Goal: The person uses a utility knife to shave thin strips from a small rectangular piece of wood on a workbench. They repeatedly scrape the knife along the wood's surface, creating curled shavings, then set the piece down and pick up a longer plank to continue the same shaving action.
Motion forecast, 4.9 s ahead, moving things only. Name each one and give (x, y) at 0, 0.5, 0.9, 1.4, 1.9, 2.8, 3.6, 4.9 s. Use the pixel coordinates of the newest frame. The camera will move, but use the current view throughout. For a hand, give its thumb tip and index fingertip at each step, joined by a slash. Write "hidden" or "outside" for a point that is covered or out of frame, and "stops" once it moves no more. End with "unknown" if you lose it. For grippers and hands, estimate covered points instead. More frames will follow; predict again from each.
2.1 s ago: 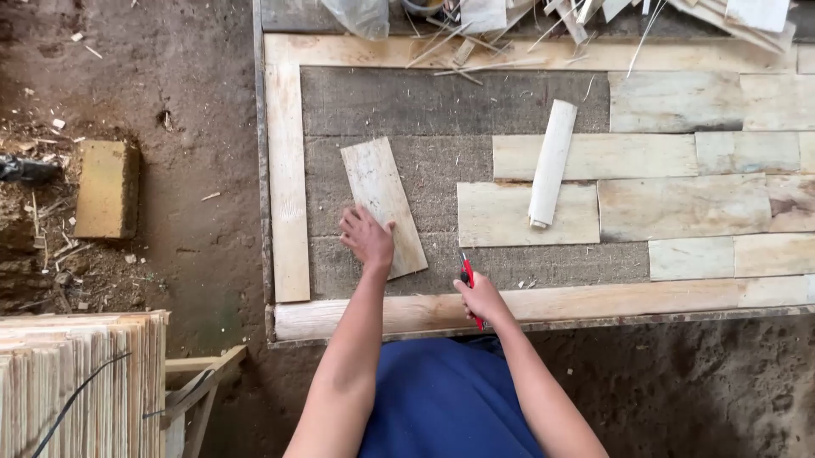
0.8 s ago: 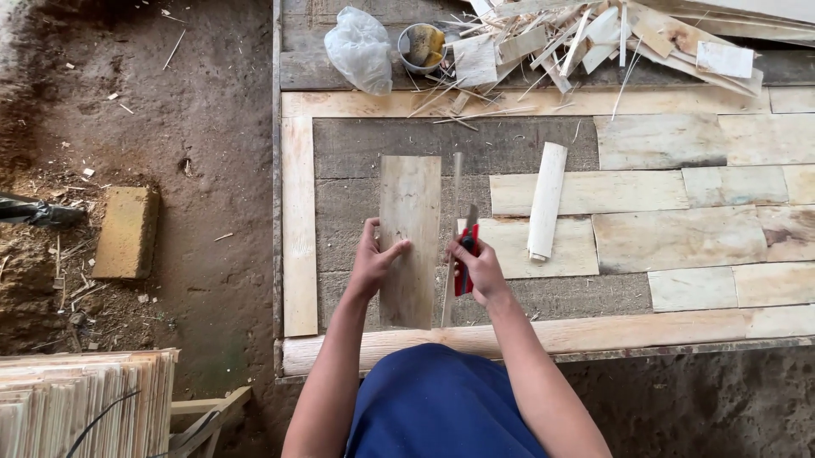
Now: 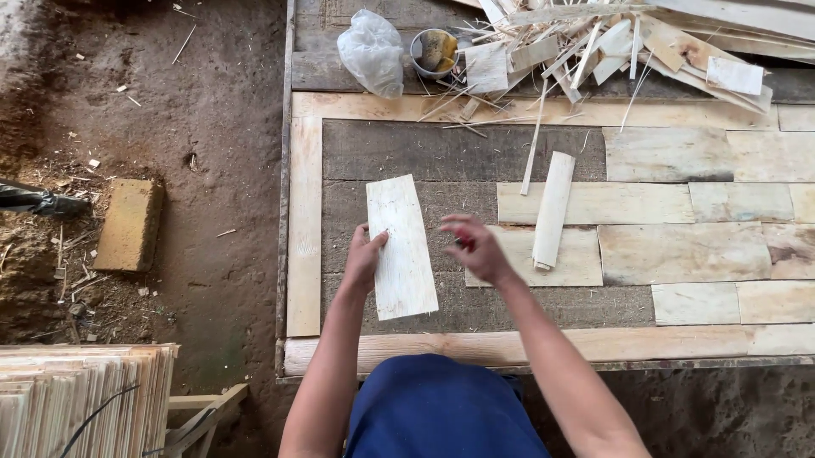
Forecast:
small rectangular wood veneer piece: (401, 247) (396, 211) (400, 225) (390, 237) stops
red utility knife: (465, 242) (455, 215) (449, 231) (452, 251) (420, 216) (409, 219) (418, 251) (423, 267)
left hand: (385, 233)/(377, 223) (347, 210)/(356, 206) (385, 234)/(379, 217) (387, 250)/(376, 222) (401, 254)/(392, 219) stops
right hand: (440, 254)/(439, 234) (425, 219)/(428, 215) (424, 233)/(430, 228) (435, 242)/(440, 248) (405, 204)/(414, 214) (395, 216)/(404, 224) (404, 247)/(413, 254) (408, 267)/(421, 272)

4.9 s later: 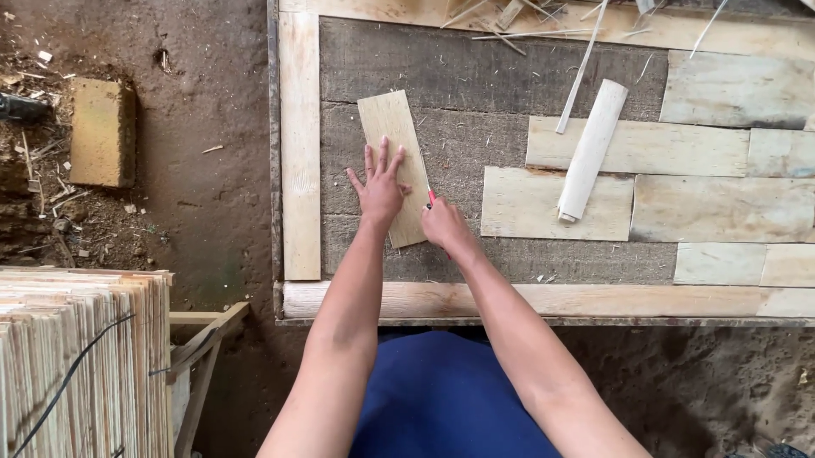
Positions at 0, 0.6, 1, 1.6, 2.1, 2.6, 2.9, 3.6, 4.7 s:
small rectangular wood veneer piece: (396, 168) (397, 167) (399, 166) (399, 167) (397, 167) (513, 221) (589, 265) (602, 267) (606, 261)
red utility knife: (436, 212) (443, 238) (446, 250) (473, 291) (509, 287) (603, 281) (679, 291) (687, 291) (692, 279)
left hand: (410, 189)/(403, 150) (411, 188)/(404, 148) (410, 187)/(403, 147) (413, 193)/(376, 165) (404, 201)/(370, 180) (485, 252)/(496, 259) (562, 286)/(572, 290) (546, 286)/(521, 252) (542, 280)/(528, 249)
right hand: (419, 213)/(432, 217) (426, 236)/(436, 241) (427, 251)/(439, 254) (459, 285)/(463, 293) (496, 278)/(497, 284) (606, 257)/(593, 265) (680, 268)/(670, 270) (666, 285)/(669, 287) (679, 279)/(674, 271)

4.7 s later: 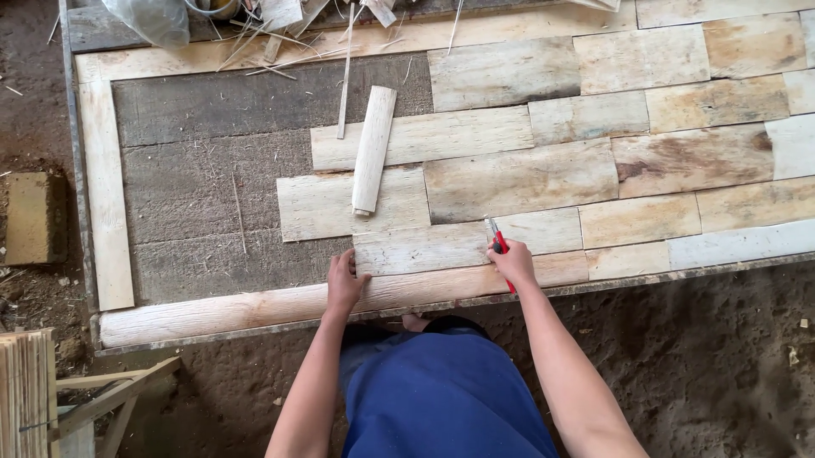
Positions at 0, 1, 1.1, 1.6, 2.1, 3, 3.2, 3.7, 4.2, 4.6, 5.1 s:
small rectangular wood veneer piece: (422, 249) (421, 250) (421, 249) (410, 237) (349, 206) (205, 227) (215, 234) (270, 233) (335, 252) (349, 257) (361, 255)
red utility knife: (502, 253) (501, 251) (501, 251) (503, 233) (394, 232) (325, 269) (389, 269) (440, 279) (438, 278) stops
left hand: (369, 278)/(351, 251) (371, 280)/(354, 251) (372, 279)/(353, 251) (350, 262)/(343, 257) (338, 279)/(330, 261) (195, 226)/(181, 213) (206, 234)/(192, 220) (256, 231)/(248, 224) (332, 263)/(323, 268) (342, 280)/(322, 296) (341, 284)/(296, 258)
right hand: (487, 255)/(486, 248) (489, 253)/(489, 246) (487, 254)/(487, 246) (487, 220)/(493, 214) (371, 229)/(380, 222) (307, 280)/(312, 279) (364, 278)/(377, 269) (413, 293)/(432, 291) stops

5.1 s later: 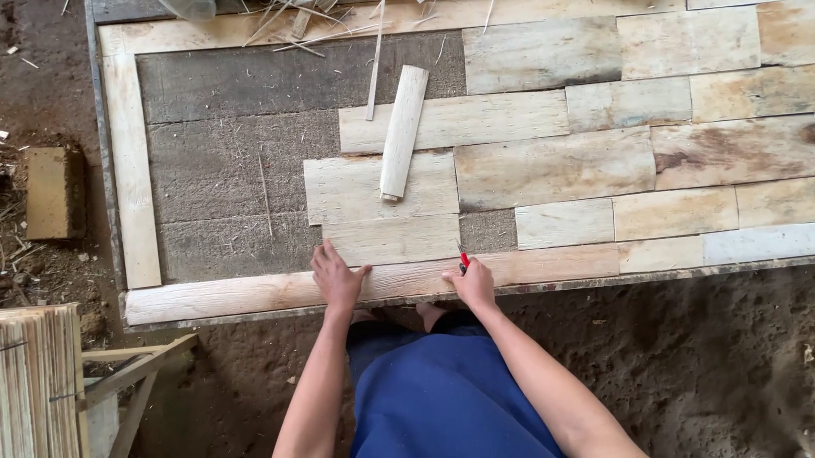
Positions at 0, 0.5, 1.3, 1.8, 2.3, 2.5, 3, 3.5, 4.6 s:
small rectangular wood veneer piece: (391, 240) (420, 239) (449, 237) (450, 236) (450, 236) (450, 235) (452, 232) (466, 222) (574, 237)
red utility knife: (463, 265) (464, 264) (464, 265) (466, 263) (491, 265) (529, 244) (533, 236) (558, 252) (631, 277)
left hand: (370, 269)/(326, 241) (386, 266)/(348, 232) (408, 267)/(380, 230) (405, 268)/(380, 233) (403, 268)/(379, 237) (394, 259)/(381, 238) (389, 252)/(383, 235) (393, 223)/(392, 217) (558, 209)/(555, 205)
right hand: (445, 275)/(462, 275) (446, 276)/(462, 276) (444, 277)/(461, 276) (444, 278)/(462, 277) (470, 268)/(479, 271) (511, 247)/(515, 249) (515, 243)/(520, 243) (539, 232)/(550, 237) (616, 251)/(622, 257)

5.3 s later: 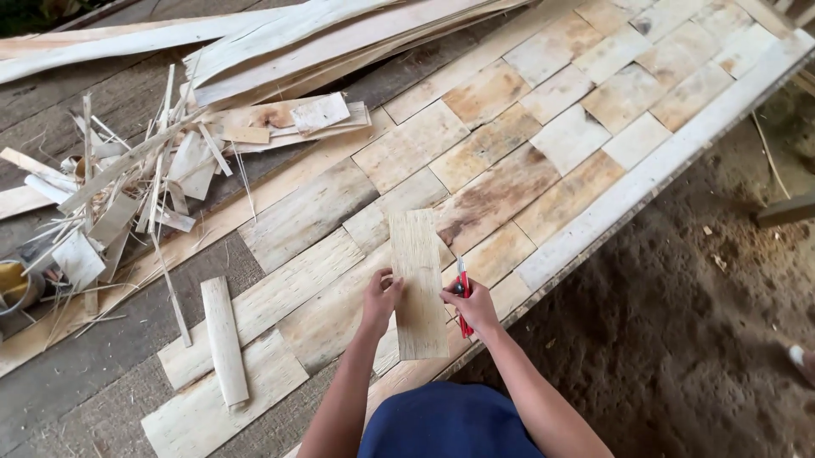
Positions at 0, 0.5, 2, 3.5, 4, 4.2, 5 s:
small rectangular wood veneer piece: (419, 284) (421, 267) (403, 245) (402, 251) (397, 249) (393, 249) (403, 257)
red utility knife: (463, 298) (464, 273) (437, 286) (439, 262) (427, 264) (426, 259) (440, 247)
left hand: (399, 279)/(392, 272) (406, 263)/(389, 251) (414, 289)/(399, 277) (412, 294)/(395, 277) (405, 287)/(392, 273) (404, 283)/(391, 273) (409, 295)/(396, 281)
right hand: (439, 295)/(449, 291) (440, 272)/(450, 269) (430, 278)/(446, 304) (429, 256)/(445, 279) (420, 261)/(439, 282) (418, 256)/(437, 278) (429, 247)/(444, 271)

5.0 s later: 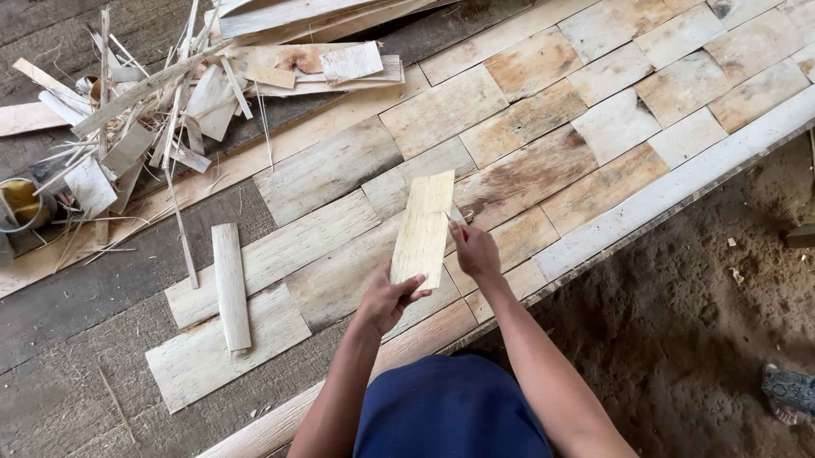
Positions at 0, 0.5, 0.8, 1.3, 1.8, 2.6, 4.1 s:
small rectangular wood veneer piece: (423, 232) (424, 232) (429, 241) (414, 235) (409, 237) (397, 237) (383, 197)
red utility knife: (461, 226) (462, 214) (474, 211) (484, 223) (461, 224) (447, 248) (447, 245)
left hand: (425, 272)/(412, 256) (426, 274)/(415, 259) (429, 285)/(415, 263) (416, 293)/(392, 260) (398, 270)/(386, 260) (381, 255)/(382, 248) (403, 258)/(381, 246)
right hand: (449, 225)/(461, 251) (454, 209)/(463, 236) (464, 202)/(473, 231) (481, 190)/(469, 220) (432, 216)/(438, 214) (419, 244)/(423, 243) (424, 229)/(425, 248)

